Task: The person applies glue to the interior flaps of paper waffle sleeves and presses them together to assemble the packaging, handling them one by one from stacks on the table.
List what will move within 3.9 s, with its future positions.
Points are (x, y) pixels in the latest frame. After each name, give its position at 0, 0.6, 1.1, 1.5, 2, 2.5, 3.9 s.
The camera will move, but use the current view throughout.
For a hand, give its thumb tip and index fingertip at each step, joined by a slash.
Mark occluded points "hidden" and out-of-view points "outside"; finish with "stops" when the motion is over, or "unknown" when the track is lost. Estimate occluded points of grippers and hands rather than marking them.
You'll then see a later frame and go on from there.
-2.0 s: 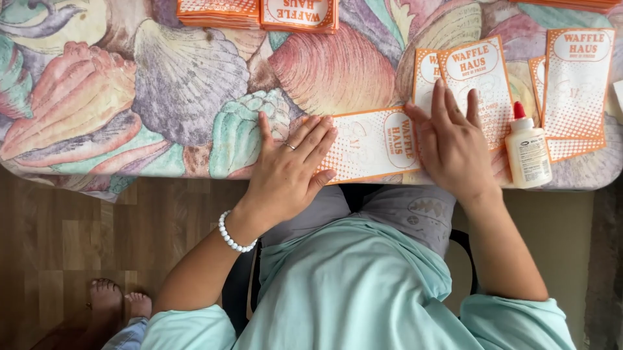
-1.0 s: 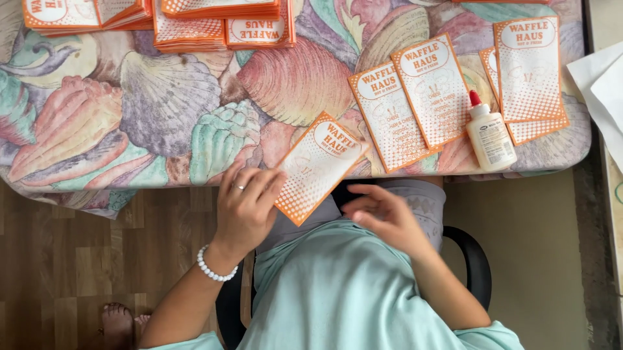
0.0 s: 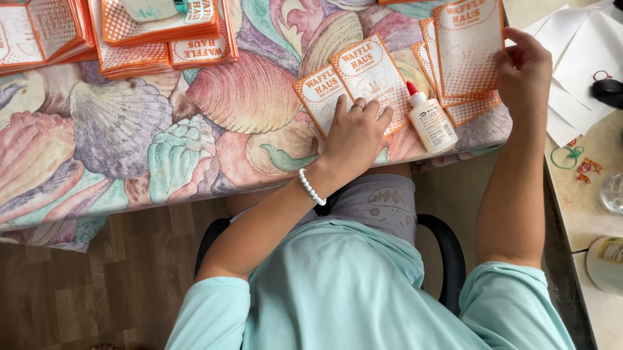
orange and white paper waffle sleeve: (470, 47) (457, 67) stops
orange and white paper waffle sleeve: (373, 83) (368, 83) (339, 100) (349, 119) (371, 145) (366, 124) (339, 110)
white glue bottle with red nozzle: (431, 122) (424, 120) (439, 112) stops
left hand: (389, 141)/(388, 111) (369, 123)/(359, 137) (335, 143)/(334, 148) (345, 165)/(343, 140) (348, 159)/(339, 153) (299, 117)/(293, 123) (310, 176)/(307, 140)
right hand: (503, 53)/(503, 32) (411, 143)/(446, 87) (392, 138)/(428, 105) (358, 146)/(374, 141) (373, 157)/(384, 135) (389, 137)/(378, 143) (363, 142)/(349, 121)

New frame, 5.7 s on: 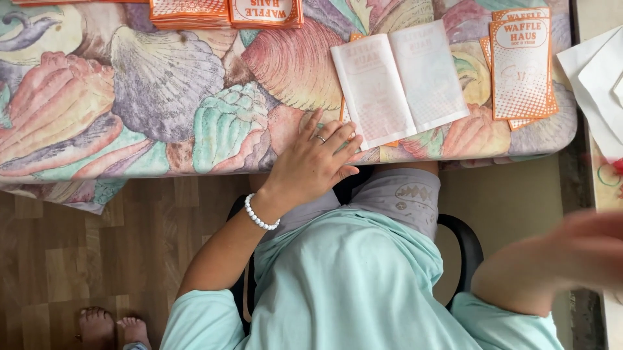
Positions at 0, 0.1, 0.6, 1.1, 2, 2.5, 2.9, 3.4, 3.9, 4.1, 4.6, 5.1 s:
white glue bottle with red nozzle: hidden (479, 144) (433, 131) (480, 119) (416, 119) (417, 121) (421, 122) (430, 119) (463, 113) (476, 112) (508, 106) (528, 104)
right hand: outside/(612, 238) (485, 151)/(520, 130) (415, 128)/(435, 118) (491, 105)/(479, 111) (398, 116)/(406, 116) (400, 115)/(403, 123) (404, 113)/(409, 121) (416, 109)/(421, 118) (451, 101)/(451, 117) (466, 99)/(466, 114) (500, 90)/(493, 102) (525, 88)/(522, 100)

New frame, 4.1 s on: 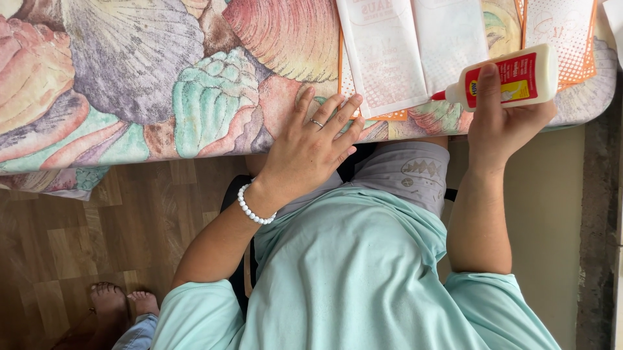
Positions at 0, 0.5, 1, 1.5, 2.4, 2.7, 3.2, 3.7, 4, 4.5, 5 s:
orange and white paper waffle sleeve: (414, 39) (414, 39) (415, 41) (410, 38) (415, 42) (411, 41) (403, 44) (394, 49) (388, 45) (391, 40) (400, 40)
white glue bottle with red nozzle: (503, 81) (541, 72) (565, 69) (545, 63) (419, 69) (413, 58) (412, 25) outside outside outside outside
left hand: (353, 148)/(359, 120) (354, 148)/(359, 120) (354, 147)/(359, 120) (350, 139)/(358, 119) (339, 134)/(356, 119) stops
right hand: (491, 64)/(489, 82) (533, 52)/(523, 67) (564, 48)/(558, 63) (556, 50)/(579, 40) (390, 66)/(395, 67) (384, 57)/(394, 64) (383, 22)/(397, 34) outside/(402, 3) outside outside outside

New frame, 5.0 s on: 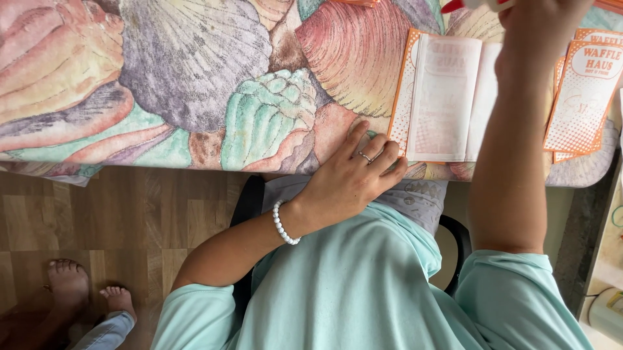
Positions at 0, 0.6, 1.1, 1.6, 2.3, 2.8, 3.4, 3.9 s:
orange and white paper waffle sleeve: (467, 99) (481, 111) (460, 104) (468, 141) (498, 258) (526, 237) (547, 271) (558, 292)
white glue bottle with red nozzle: (479, 3) (529, 17) stops
left hand: (384, 169)/(398, 159) (418, 172)/(414, 154) (465, 85)/(522, 40) (473, 118)/(523, 82) (493, 304)/(575, 233) (477, 228)/(470, 222) (552, 265)/(554, 260) (544, 270)/(555, 265)
right hand: outside (568, 28)/(603, 7) (539, 195)/(531, 187) (542, 210)/(536, 202) (504, 216)/(513, 173) (567, 244)/outside (555, 254)/outside (578, 305)/outside

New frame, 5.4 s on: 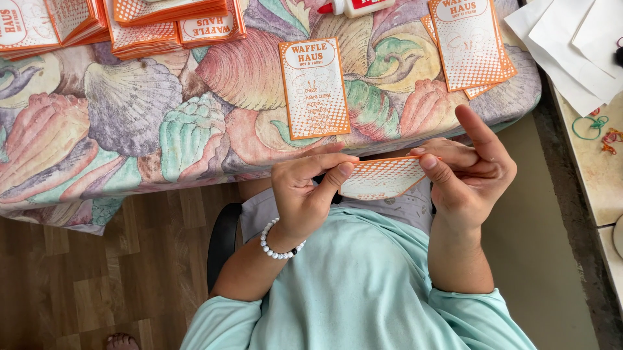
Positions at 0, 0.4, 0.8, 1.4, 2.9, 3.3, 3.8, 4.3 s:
orange and white paper waffle sleeve: (385, 177) (399, 156) (399, 151) (412, 163) (415, 145) (421, 152) (411, 150) (404, 141)
left hand: (348, 162)/(353, 159) (326, 148)/(337, 137) (371, 135)/(372, 130) (371, 163)/(373, 157) (388, 140)/(389, 133) (341, 130)/(344, 126) (335, 131)/(335, 127) (334, 120)/(333, 114)
right hand: (427, 156)/(467, 106) (449, 135)/(499, 90) (434, 148)/(514, 92) (453, 160)/(534, 101) (397, 144)/(433, 85) (476, 169)/(543, 92) (477, 137)/(526, 102) (466, 117)/(504, 82)

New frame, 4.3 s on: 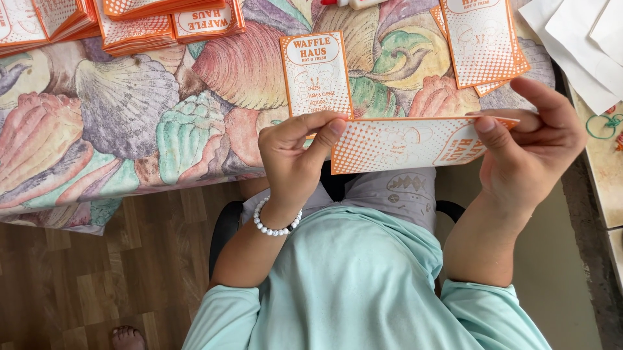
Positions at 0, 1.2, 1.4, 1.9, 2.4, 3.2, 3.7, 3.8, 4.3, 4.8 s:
orange and white paper waffle sleeve: (414, 144) (380, 116) (383, 113) (393, 109) (395, 109) (386, 112) (396, 113) (394, 111) (411, 130) (488, 33)
orange and white paper waffle sleeve: (316, 83) (316, 83) (316, 83) (316, 83) (316, 83) (316, 83) (316, 83) (316, 83) (316, 83) (330, 95)
left hand: (341, 122)/(339, 116) (371, 155)/(363, 109) (368, 155)/(363, 108) (369, 154)/(363, 108) (369, 155)/(363, 107) (372, 156)/(363, 107) (370, 157)/(362, 108) (369, 156)/(363, 108) (370, 162)/(371, 116) (332, 140)/(337, 134)
right hand: (479, 118)/(522, 80) (379, 116)/(381, 79) (399, 110)/(400, 74) (439, 96)/(443, 60) (443, 94)/(451, 57) (403, 120)/(393, 85) (454, 94)/(456, 56) (473, 95)/(486, 54) (434, 147)/(434, 143) (522, 11)/(545, 11)

